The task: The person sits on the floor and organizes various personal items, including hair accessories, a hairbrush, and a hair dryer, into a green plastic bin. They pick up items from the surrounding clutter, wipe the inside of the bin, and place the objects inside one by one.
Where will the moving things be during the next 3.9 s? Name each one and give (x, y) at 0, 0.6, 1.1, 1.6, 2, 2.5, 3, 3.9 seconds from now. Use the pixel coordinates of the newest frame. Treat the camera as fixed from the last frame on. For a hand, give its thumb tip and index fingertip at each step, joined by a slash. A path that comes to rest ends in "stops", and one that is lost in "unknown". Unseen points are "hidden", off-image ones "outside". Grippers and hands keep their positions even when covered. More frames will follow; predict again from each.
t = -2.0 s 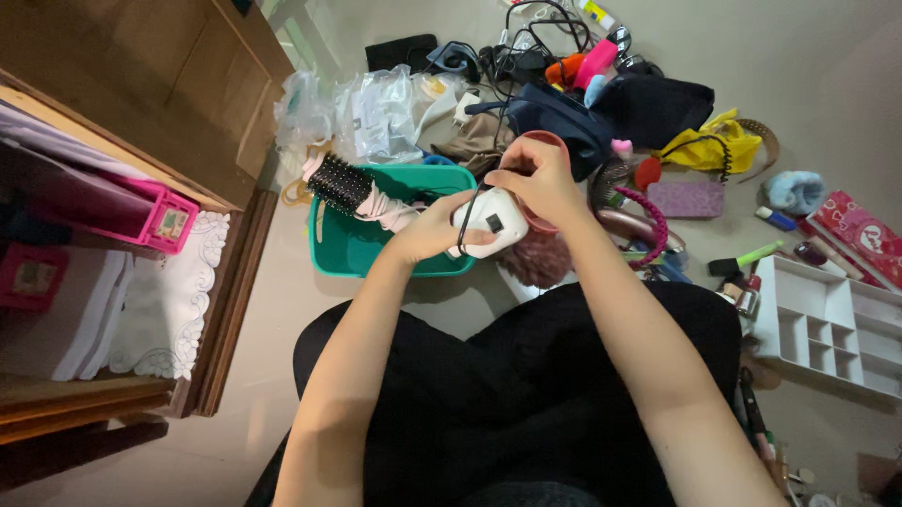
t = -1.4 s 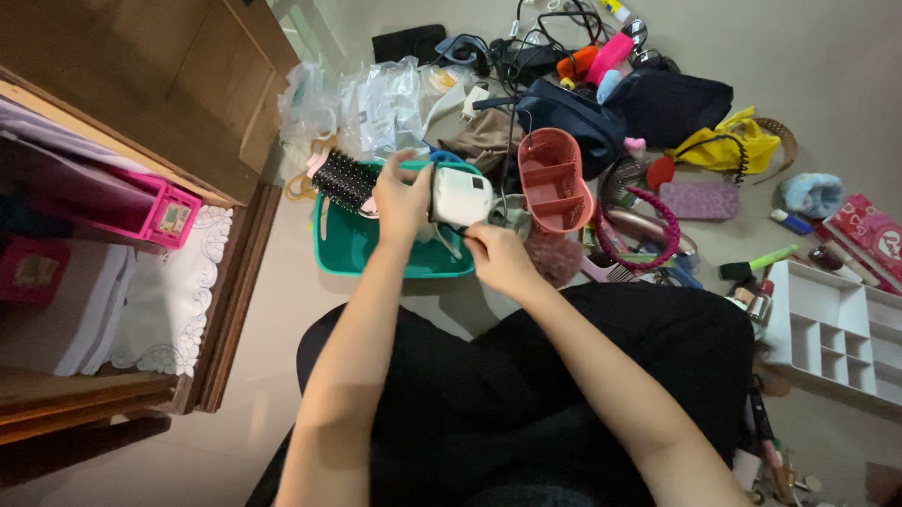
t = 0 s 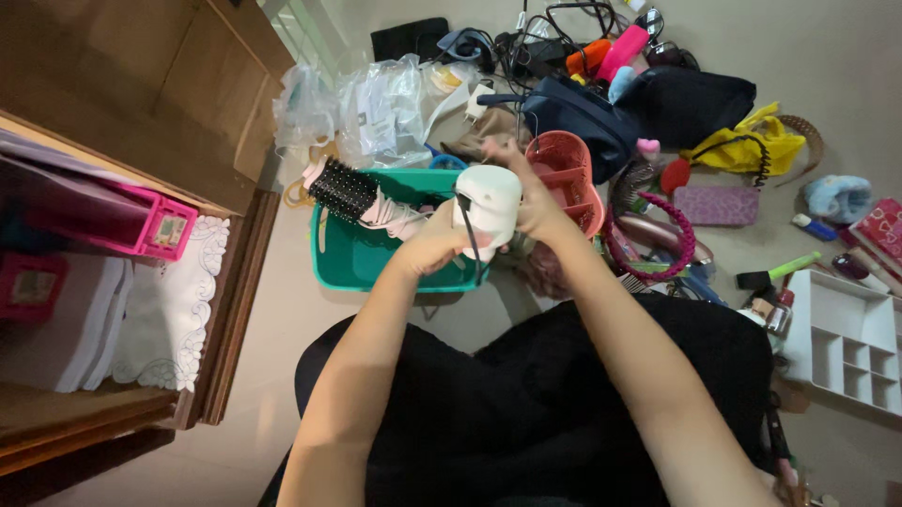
white folding hair dryer with black cord: (486, 206) (431, 200) (421, 164) (484, 229) (455, 165) (426, 148) (376, 138) (391, 144)
left hand: (486, 238)/(498, 208) (423, 224)/(440, 200) (442, 181)/(414, 156) (470, 263)/(483, 203) (455, 201)/(435, 153) (445, 174)/(390, 125) (397, 158)/(336, 125) (411, 150)/(384, 144)
right hand: (489, 213)/(498, 149) (542, 180)/(541, 179) (466, 253)/(467, 247) (493, 214)/(497, 201) (480, 176)/(474, 165) (458, 210)/(463, 200) (527, 172)/(533, 171) (517, 219)/(500, 214)

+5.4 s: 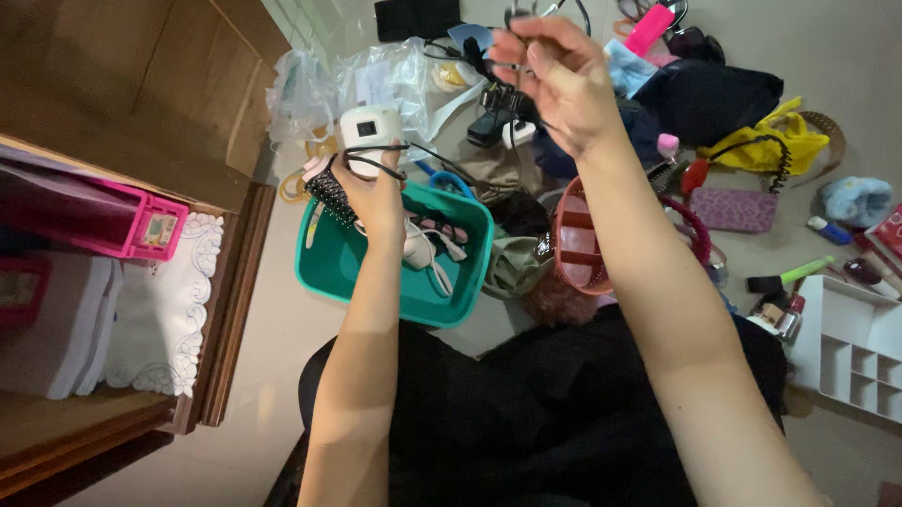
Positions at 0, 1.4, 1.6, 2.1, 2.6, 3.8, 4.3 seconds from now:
white folding hair dryer with black cord: (371, 141) (379, 140) (384, 140) (389, 139) (425, 143) (426, 147) (483, 221)
navy blue zip pouch: (620, 141) (620, 141) (597, 145) (604, 122) stops
dark blue comb: (536, 137) (536, 137) (536, 137) (466, 169) hidden (643, 145) (643, 145)
left hand: (395, 145)/(352, 145) (407, 143)/(356, 140) (411, 146)/(359, 139) (418, 147)/(367, 142) (438, 152)/(416, 141) (450, 178)/(399, 148) (485, 250)/(480, 191)
right hand: (537, 61)/(528, 35) (527, 175)/(530, 167) (539, 187)/(529, 169) (478, 201)/(487, 169) (562, 172)/(588, 125) (480, 212)/(481, 223) (507, 229)/(498, 223)

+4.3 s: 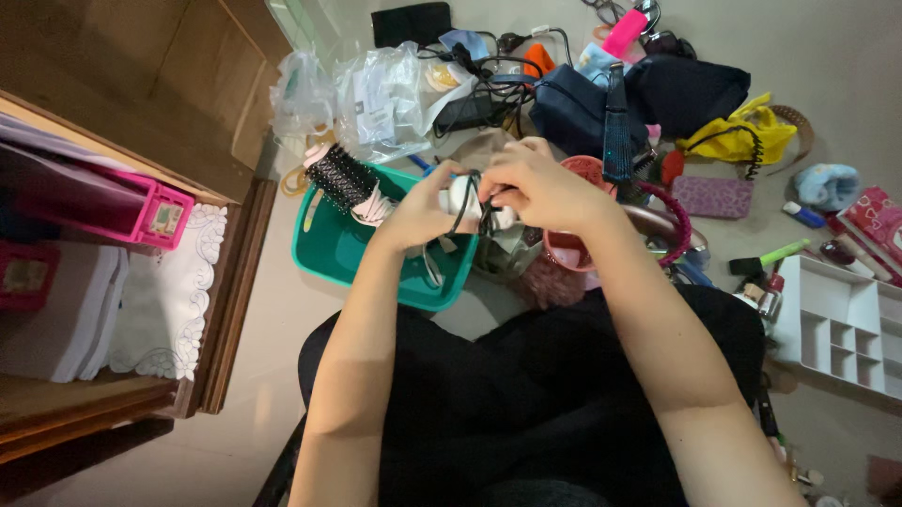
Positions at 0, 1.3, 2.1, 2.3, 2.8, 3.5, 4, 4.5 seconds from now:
white folding hair dryer with black cord: (475, 201) (457, 183) (465, 187) (467, 190) (466, 185) (465, 178) (470, 185) (472, 189)
left hand: (477, 229)/(471, 174) (449, 168)/(440, 155) (461, 169)/(457, 152) (465, 173)/(459, 157) (470, 171)/(457, 148) (480, 177)/(452, 140) (490, 180)/(456, 142) (486, 182)/(457, 146)
right hand: (497, 207)/(489, 201) (490, 204)/(489, 181) (490, 190)/(495, 175) (490, 192)/(492, 178) (497, 184)/(494, 155) (506, 181)/(499, 157) (497, 174)/(501, 167) (495, 177)/(496, 168)

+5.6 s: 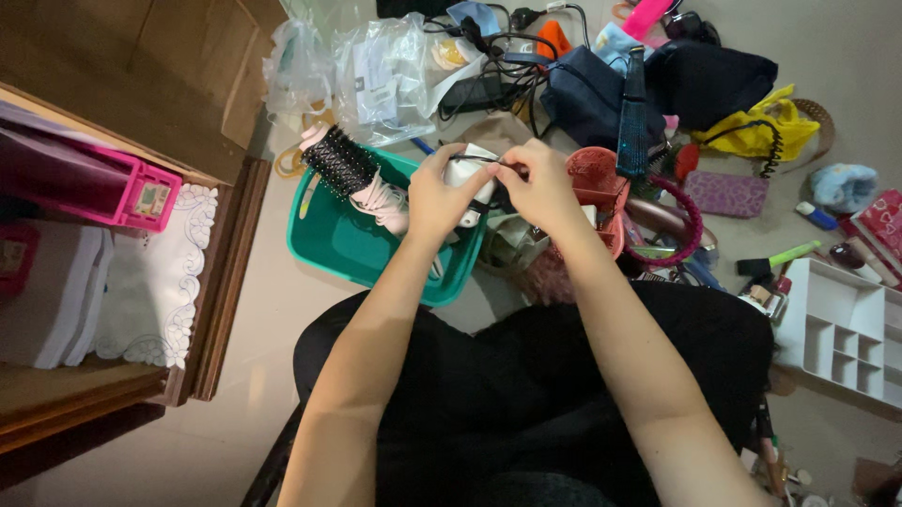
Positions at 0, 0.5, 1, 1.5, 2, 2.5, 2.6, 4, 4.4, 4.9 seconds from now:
white folding hair dryer with black cord: (471, 182) (466, 176) (467, 175) (410, 184) (361, 235) (360, 233) stops
clear plastic bag with label: (385, 82) (385, 82) (385, 82) (385, 82) (385, 82) (385, 82) (385, 82) (475, 127) (476, 128) (457, 61)
left hand: (494, 170)/(463, 149) (491, 168)/(453, 136) (494, 181)/(468, 150) (391, 155)/(400, 150) (332, 216)/(335, 217) (322, 192)/(318, 189) (345, 164)/(337, 169) (489, 185)/(490, 181) (474, 179)/(478, 166) (437, 152)/(396, 104)
right hand: (496, 168)/(506, 167) (496, 163)/(490, 158) (505, 164)/(503, 155) (408, 170)/(410, 133) (359, 264)/(356, 210) (370, 218)/(353, 202) (390, 177)/(379, 164) (524, 162)/(537, 150) (517, 170)/(517, 161) (494, 139)/(510, 89)

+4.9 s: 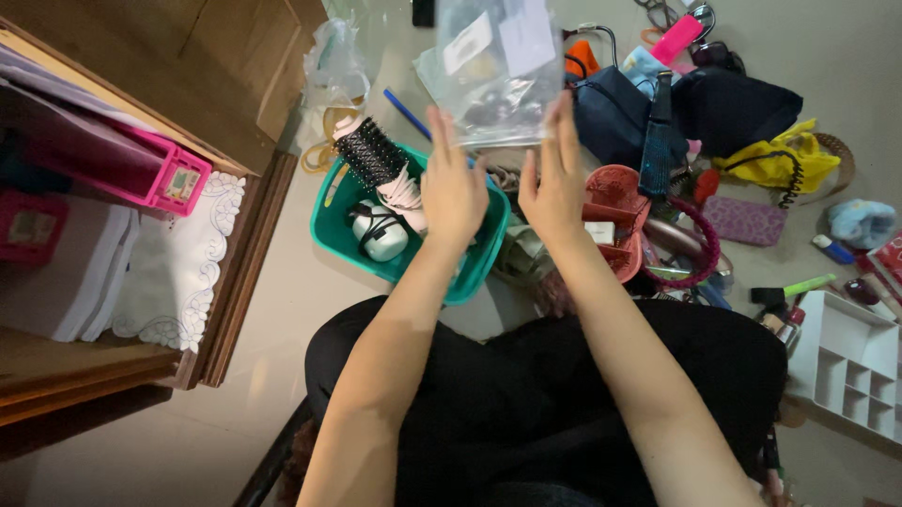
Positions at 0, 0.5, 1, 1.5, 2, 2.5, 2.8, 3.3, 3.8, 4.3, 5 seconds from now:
clear plastic bag with label: (496, 70) (457, 134) (434, 102) (423, 103) (427, 116) stops
black power adapter with cable: (496, 103) (496, 103) (496, 103) (492, 129) (571, 109) (522, 238) (503, 240) (513, 222) (532, 236) (549, 211) (460, 154)
left hand: (473, 159)/(438, 109) (444, 169)/(450, 144) (417, 136)/(385, 103) (447, 136)/(407, 104) (475, 156)/(462, 131) (549, 223)/(545, 211) (529, 211)/(517, 200) (538, 215)/(530, 190) (564, 245)/(559, 211) (562, 214)/(570, 206) (494, 159)/(465, 150)
right hand: (532, 151)/(556, 104) (505, 198)/(503, 166) (514, 102)/(507, 87) (507, 138)/(503, 98) (573, 113)/(575, 99) (559, 229)/(532, 249) (598, 231)/(583, 231) (628, 186)/(633, 171) (553, 209)/(558, 202) (584, 167)/(587, 163) (502, 254)/(502, 257)

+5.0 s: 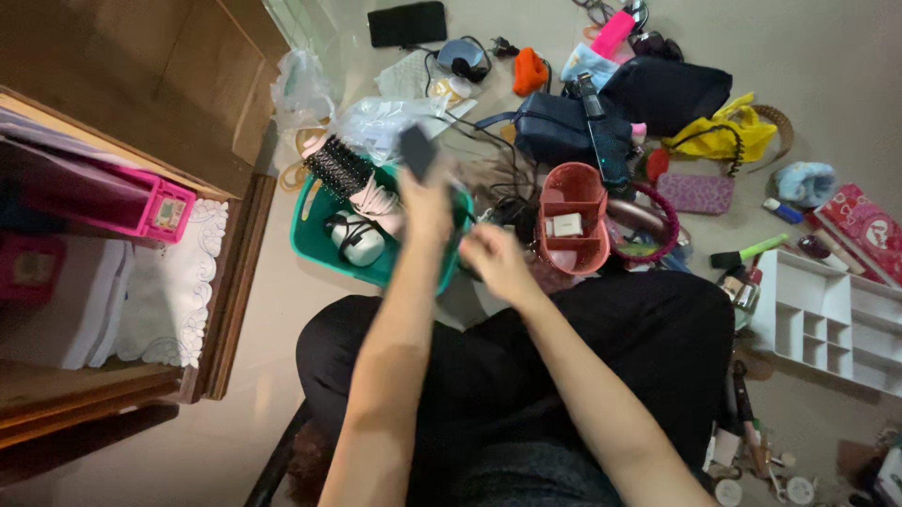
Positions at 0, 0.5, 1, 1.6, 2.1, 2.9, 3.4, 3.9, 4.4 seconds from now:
black power adapter with cable: (421, 158) (483, 193) (448, 194) (456, 191) (483, 208) (517, 230) (514, 226) (528, 227) (527, 226)
left hand: (448, 158)/(421, 152) (492, 189)/(498, 176) (386, 167)/(398, 170) (430, 138)/(447, 135) (536, 165)/(538, 172) (429, 161)/(438, 184) (398, 150)/(410, 172) (523, 185)/(496, 127) (428, 130)/(437, 153)
right hand: (465, 244)/(466, 247) (518, 182)/(538, 139) (511, 164)/(520, 166) (662, 109)/(666, 115) (641, 122)/(638, 134) (582, 182)/(576, 185) (745, 129)/(729, 139) (568, 143)/(563, 146) (658, 124)/(655, 131)

